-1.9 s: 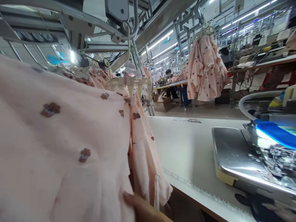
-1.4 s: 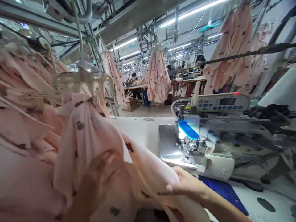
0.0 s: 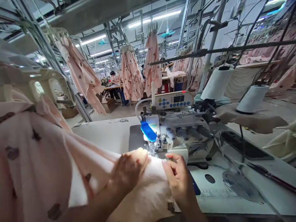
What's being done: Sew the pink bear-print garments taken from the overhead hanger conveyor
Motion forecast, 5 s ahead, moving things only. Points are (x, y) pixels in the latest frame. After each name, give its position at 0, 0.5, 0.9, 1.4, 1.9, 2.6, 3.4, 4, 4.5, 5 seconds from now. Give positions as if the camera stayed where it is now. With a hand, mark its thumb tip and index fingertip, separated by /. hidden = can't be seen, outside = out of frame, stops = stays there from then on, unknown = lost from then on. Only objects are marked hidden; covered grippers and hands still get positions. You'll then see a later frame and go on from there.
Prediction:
pink bear-print garment: (74, 166) (61, 176) (85, 182) (76, 178) (84, 160) (91, 157) (95, 159) (90, 166) (87, 166) (89, 163)
left hand: (146, 156)/(142, 163) (118, 163)/(124, 158) (91, 194)/(98, 183) unknown
right hand: (162, 160)/(163, 157) (160, 182)/(159, 174) outside (145, 177)/(143, 174) (156, 174)/(154, 171) (159, 172)/(157, 173) (160, 187)/(161, 172) (163, 210)/outside unknown

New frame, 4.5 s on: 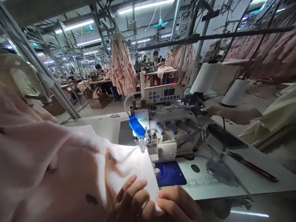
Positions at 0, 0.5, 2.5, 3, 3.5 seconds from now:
pink bear-print garment: (67, 170) (69, 166) hidden (59, 105) (59, 105)
left hand: (148, 203)/(151, 198) (139, 186)/(147, 172) unknown

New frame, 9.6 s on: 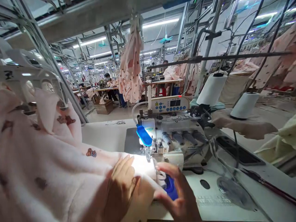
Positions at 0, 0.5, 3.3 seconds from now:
pink bear-print garment: (65, 166) (73, 165) (84, 170)
left hand: (134, 179)/(139, 165) (139, 165)/(137, 172) (144, 197)/(152, 186)
right hand: (155, 188)/(157, 169) (154, 183)/(151, 193) (169, 201)/(161, 205)

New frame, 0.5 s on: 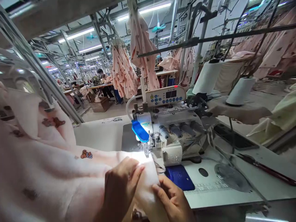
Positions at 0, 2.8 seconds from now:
pink bear-print garment: (65, 170) (77, 175)
left hand: (137, 161)/(135, 169) (144, 194)/(152, 181)
right hand: (154, 179)/(151, 187) (169, 197)/(162, 201)

